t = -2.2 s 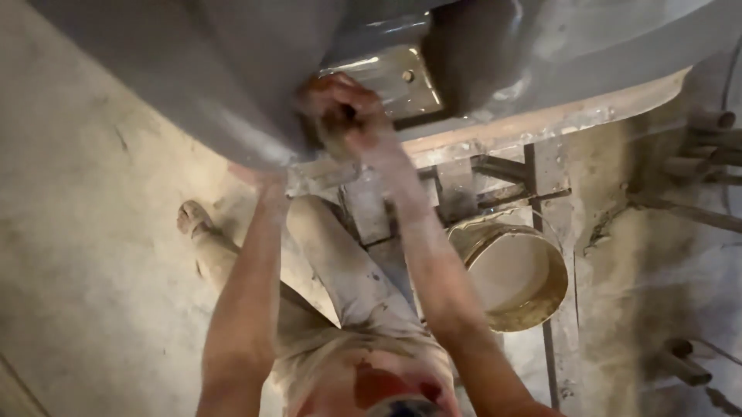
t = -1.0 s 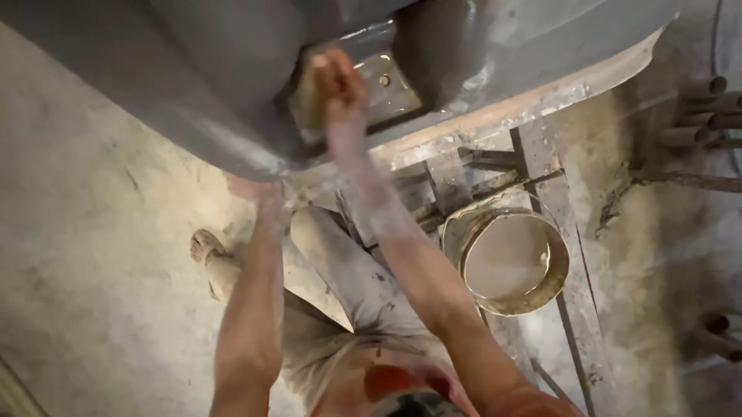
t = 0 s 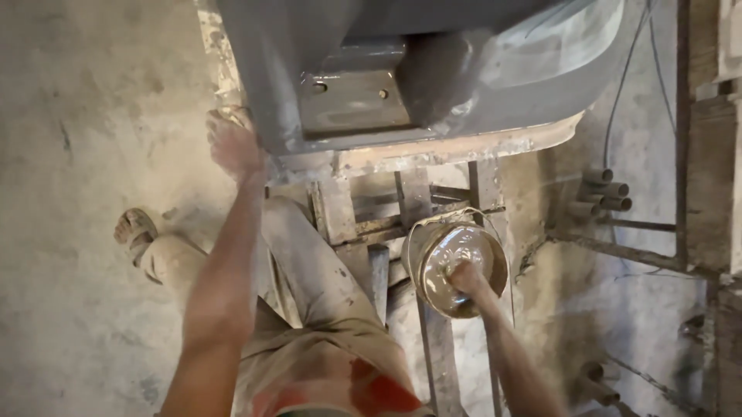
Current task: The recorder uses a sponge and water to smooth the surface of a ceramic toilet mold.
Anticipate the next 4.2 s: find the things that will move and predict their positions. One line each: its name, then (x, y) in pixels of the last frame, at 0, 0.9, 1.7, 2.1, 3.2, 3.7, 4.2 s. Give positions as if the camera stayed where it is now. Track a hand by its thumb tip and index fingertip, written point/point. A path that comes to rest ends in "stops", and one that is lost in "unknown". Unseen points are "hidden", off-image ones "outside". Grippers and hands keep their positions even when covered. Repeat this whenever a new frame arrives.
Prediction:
tan sponge: (456, 273) (477, 172) (467, 111) (432, 138) (389, 63) (381, 68) (358, 93)
left hand: (239, 106)/(223, 115) (244, 109)/(222, 116) (239, 111)/(214, 114) (236, 111)/(215, 113) (255, 109)/(235, 111) (247, 127)/(223, 116) (252, 124)/(222, 115)
right hand: (449, 278)/(451, 273) (477, 184)/(472, 167) (467, 127)/(468, 108) (439, 144)/(451, 114) (385, 50)/(404, 44) (380, 59)/(404, 50) (378, 100)/(378, 80)

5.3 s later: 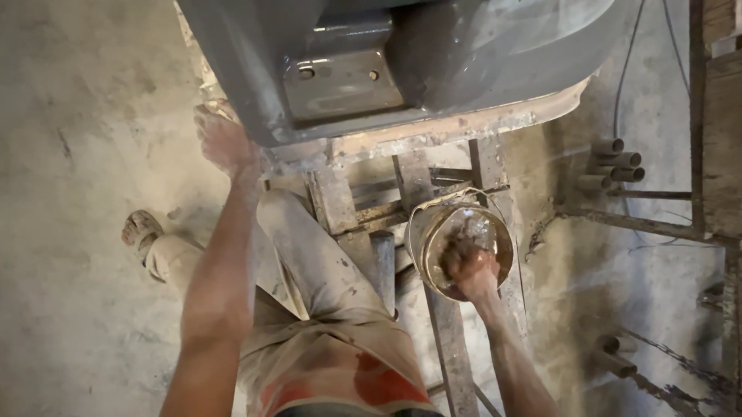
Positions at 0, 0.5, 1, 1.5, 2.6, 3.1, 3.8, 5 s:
tan sponge: (461, 253) (426, 51) (324, 82) (361, 52) (336, 69) (368, 69) (336, 131) (457, 268)
left hand: (225, 100)/(210, 110) (220, 107)/(205, 116) (232, 112)/(219, 118) (228, 136)/(206, 123) (229, 107)/(215, 116) (226, 108)/(208, 115) (231, 108)/(213, 116) (225, 110)/(205, 117)
right hand: (452, 254)/(457, 244) (420, 69)/(446, 48) (336, 65)/(335, 48) (354, 56)/(370, 45) (332, 67)/(336, 46) (360, 74)/(368, 70) (333, 133)/(317, 129) (446, 269)/(446, 261)

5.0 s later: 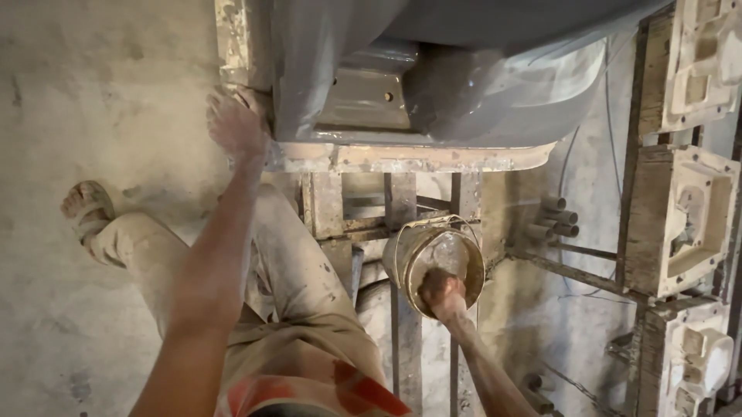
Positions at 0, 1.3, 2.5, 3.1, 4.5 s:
tan sponge: (435, 286) (341, 125) (460, 90) (464, 163) (511, 273)
left hand: (239, 88)/(214, 89) (235, 96)/(217, 99) (240, 98)/(220, 101) (239, 100)/(219, 104) (230, 94)/(214, 101)
right hand: (424, 286)/(424, 278) (335, 130)/(324, 118) (439, 119)/(435, 104) (466, 188)/(454, 173) (509, 287)/(508, 284)

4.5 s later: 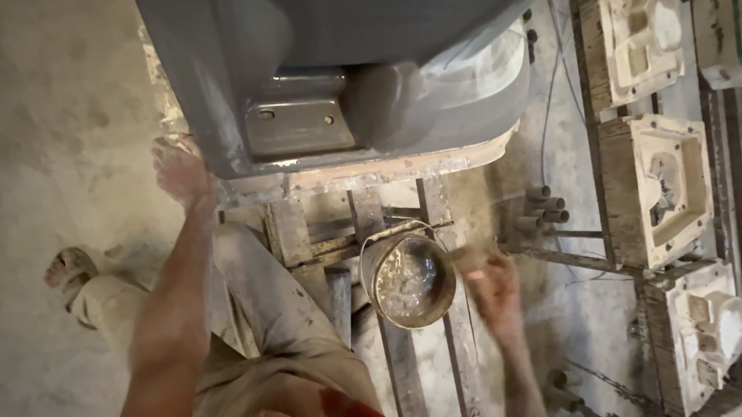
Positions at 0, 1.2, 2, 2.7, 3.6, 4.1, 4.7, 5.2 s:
tan sponge: (475, 259) (481, 84) (441, 138) (439, 165) (407, 152) (415, 280) (411, 277) (495, 233)
left hand: (183, 136)/(169, 145) (199, 145)/(176, 148) (189, 155)/(170, 155) (182, 159)/(159, 151) (190, 161)/(173, 149) (196, 144)/(171, 141) stops
right hand: (474, 273)/(476, 271) (485, 80)/(484, 68) (466, 139)/(465, 127) (458, 176)/(454, 159) (413, 158)/(401, 148) (421, 284)/(417, 275) (400, 292)/(403, 275) (493, 236)/(498, 219)

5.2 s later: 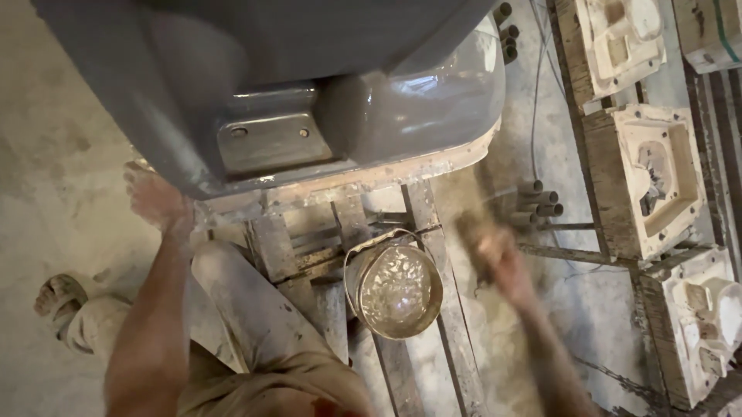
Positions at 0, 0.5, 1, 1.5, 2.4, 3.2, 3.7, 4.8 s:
tan sponge: (477, 241) (497, 4) (433, 84) (459, 101) (497, 127) (425, 160) (433, 183) (493, 89)
left hand: (172, 165)/(140, 167) (177, 170)/(126, 164) (169, 173)/(146, 175) (161, 176)/(137, 179) (176, 179)/(132, 177) (176, 179)/(142, 174) (172, 182)/(145, 180) (172, 169)/(158, 178)
right hand: (473, 245)/(480, 226) (488, 16)/outside (434, 91)/(431, 90) unknown

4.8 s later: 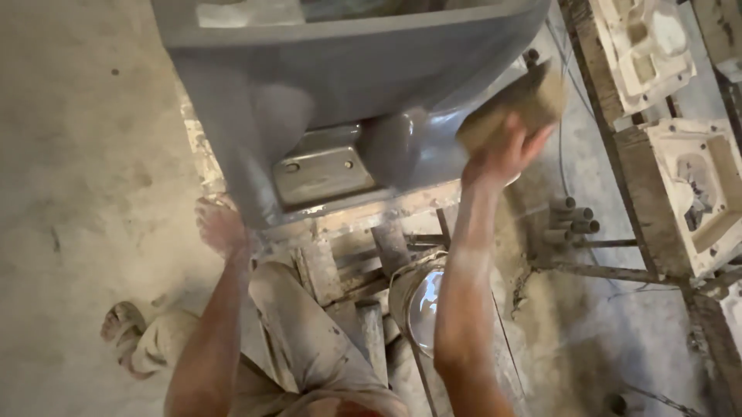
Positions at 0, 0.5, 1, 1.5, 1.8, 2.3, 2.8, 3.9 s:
tan sponge: (512, 110) (304, 126) (291, 124) (316, 145) (299, 180) (274, 181) (237, 208) (320, 237)
left hand: (221, 197)/(209, 205) (220, 202)/(204, 208) (220, 204)/(198, 207) (215, 203)/(203, 213) (217, 203)/(205, 213) (218, 210)/(201, 215) (198, 221)/(201, 222) (169, 330)/(176, 323)
right hand: (506, 119)/(524, 108) (346, 134)/(345, 104) (317, 155)/(335, 119) (303, 166)/(304, 148) (306, 184)/(310, 179) (280, 189)/(281, 186) (243, 233)/(235, 203) (319, 239)/(323, 226)

